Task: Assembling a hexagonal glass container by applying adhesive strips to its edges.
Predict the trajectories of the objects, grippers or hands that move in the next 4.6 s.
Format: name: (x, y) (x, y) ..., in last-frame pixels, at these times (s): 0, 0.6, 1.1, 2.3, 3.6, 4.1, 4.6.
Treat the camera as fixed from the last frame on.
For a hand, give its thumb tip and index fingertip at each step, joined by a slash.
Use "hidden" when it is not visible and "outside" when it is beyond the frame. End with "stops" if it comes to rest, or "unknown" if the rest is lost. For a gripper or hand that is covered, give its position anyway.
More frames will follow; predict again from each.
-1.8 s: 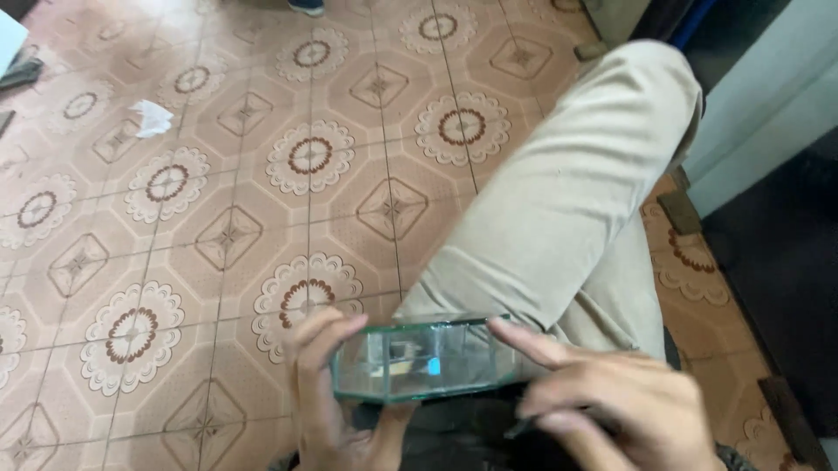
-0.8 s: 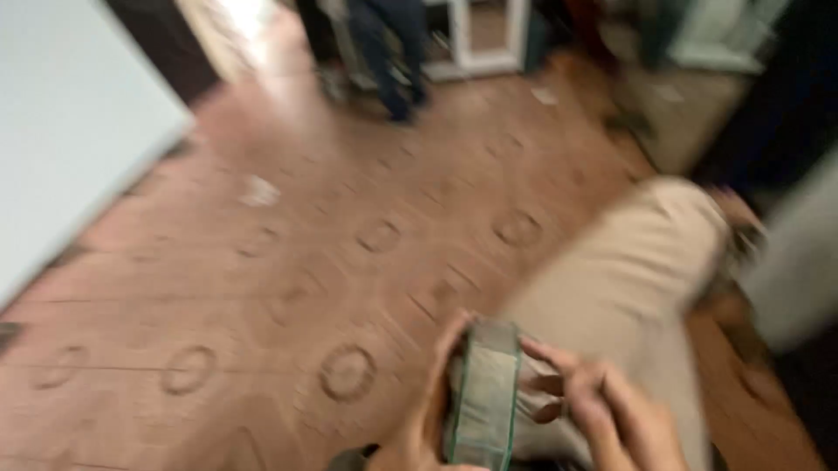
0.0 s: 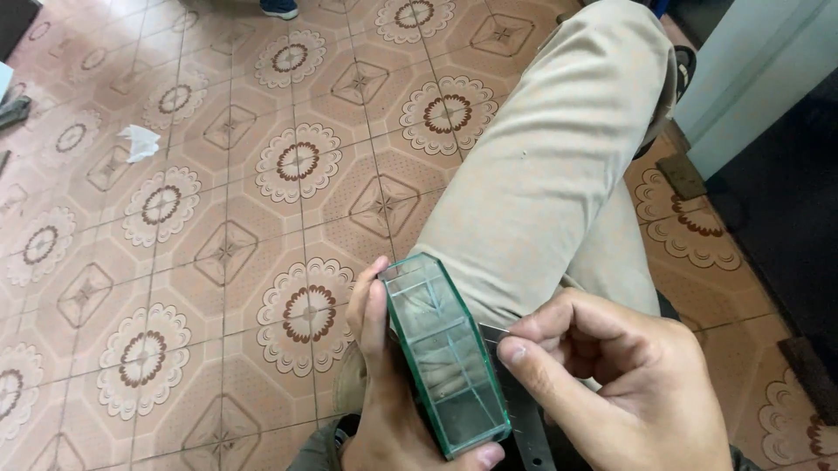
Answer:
polygonal glass container with black base: (443, 356) (444, 357) (451, 356) (455, 358) (456, 355) (454, 357) (467, 356)
flat metal scraper blade: (520, 403) (523, 396) (528, 395) (535, 397) (536, 403) (535, 409) (547, 403)
left hand: (501, 446)/(372, 284) (501, 449)/(387, 282) (506, 448)/(401, 280) (505, 445)/(399, 280) (508, 442)/(404, 273) (509, 446)/(404, 276) (518, 440)/(408, 280)
right hand: (504, 346)/(514, 362) (511, 340)/(517, 358) (516, 333)/(524, 355) (521, 330)/(525, 352) (521, 333)/(529, 359) (520, 342)/(528, 363) (537, 339)/(541, 364)

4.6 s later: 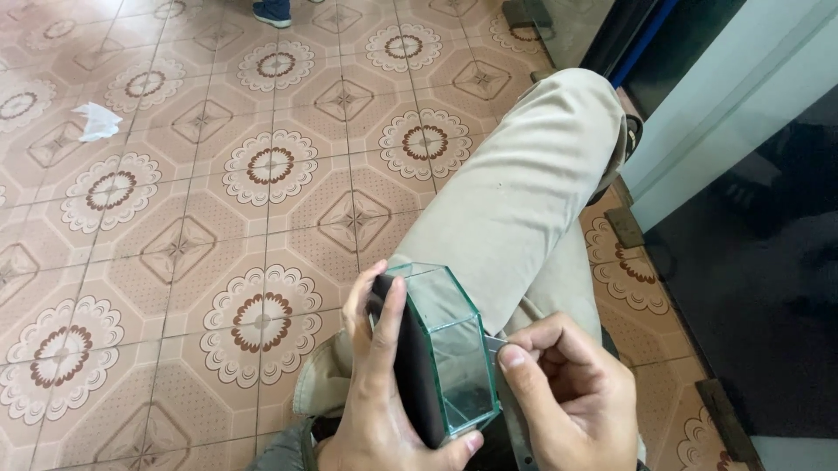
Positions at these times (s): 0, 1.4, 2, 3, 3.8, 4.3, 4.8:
flat metal scraper blade: (509, 403) (503, 394) (518, 422) (503, 361) (501, 362) (501, 359) (550, 330)
right hand: (505, 345)/(506, 368) (501, 337)/(500, 359) (508, 363)/(511, 390) (509, 340)/(507, 354) (504, 339)/(502, 356) (510, 340)/(510, 352) (504, 346)/(505, 324)

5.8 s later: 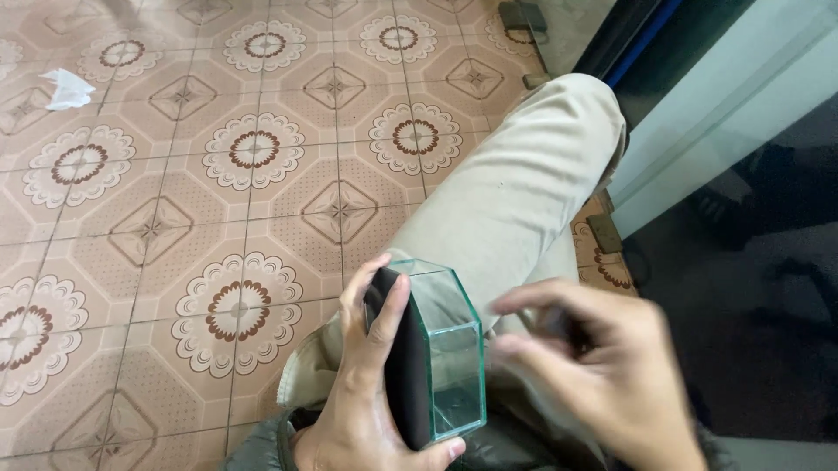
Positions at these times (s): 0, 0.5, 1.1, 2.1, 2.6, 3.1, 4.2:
polygonal glass container with black base: (432, 352) (400, 352) (420, 371) (425, 374) (430, 378) (426, 375) (408, 84)
flat metal scraper blade: (572, 334) hidden hidden (561, 390) (554, 361) (547, 337) (503, 71)
left hand: (465, 446)/(409, 280) (407, 458)/(388, 265) outside/(412, 291) outside/(423, 298) outside/(432, 299) outside/(424, 302) (451, 122)/(395, 19)
right hand: (502, 333)/(503, 316) (574, 324)/(527, 301) (506, 366)/(497, 358) (493, 355)/(500, 346) (498, 339)/(499, 338) (501, 332)/(500, 352) (457, 84)/(459, 91)

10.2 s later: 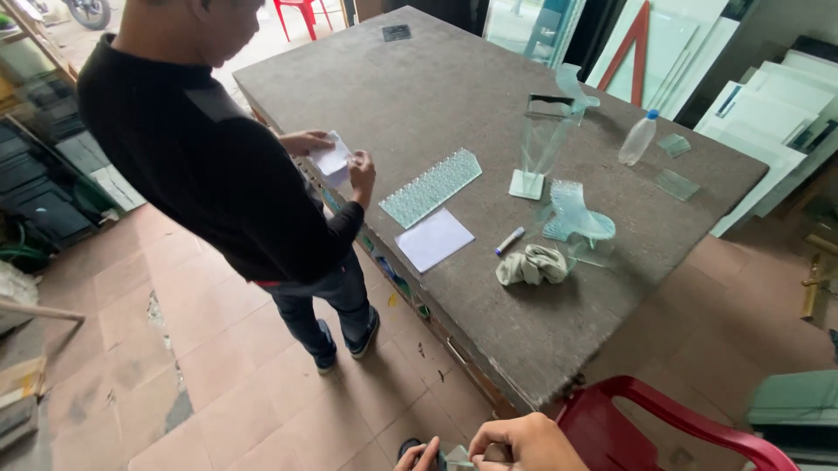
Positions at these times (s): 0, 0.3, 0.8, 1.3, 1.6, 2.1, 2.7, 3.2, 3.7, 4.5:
polygonal glass container with black base: (454, 461) (444, 376) (448, 248) (461, 186) (453, 174) (463, 139) (489, 136) (499, 167) (499, 153) (481, 235)
flat metal scraper blade: hidden hidden hidden hidden hidden (517, 288) (538, 288) (549, 267) (561, 280) (566, 279)
left hand: (428, 461)/(439, 444) (431, 385)/(440, 361) (458, 220)/(447, 197) (462, 205)/(462, 157) (445, 155)/(444, 131) (454, 159)/(463, 123) (470, 141)/(488, 129) (487, 176)/(501, 148) (477, 155)/(496, 141) (493, 200)/(503, 212)
right hand: (474, 459)/(476, 462) (459, 347)/(458, 352) (471, 228)/(470, 227) (482, 181)/(484, 204) (473, 187)/(467, 197) (483, 183)/(481, 199) (504, 175)/(503, 190) (524, 168)/(520, 183) (523, 156)/(524, 168) (524, 146)/(529, 145)

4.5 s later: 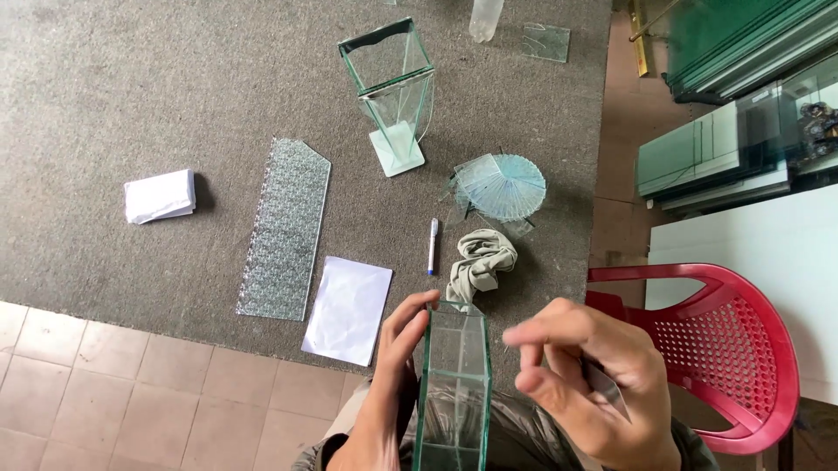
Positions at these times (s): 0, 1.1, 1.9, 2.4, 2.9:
polygonal glass container with black base: (453, 386) (447, 394) (368, 344) (403, 311) (403, 321)
flat metal scraper blade: (605, 389) (552, 454) (496, 340) (477, 302) (477, 302)
left hand: (428, 315)/(442, 298) outside/(432, 318) (391, 390)/(334, 278) (430, 346)/(418, 278) (425, 355)/(421, 290)
right hand: (517, 375)/(510, 343) (472, 437)/(464, 362) (473, 331)/(474, 269) unknown

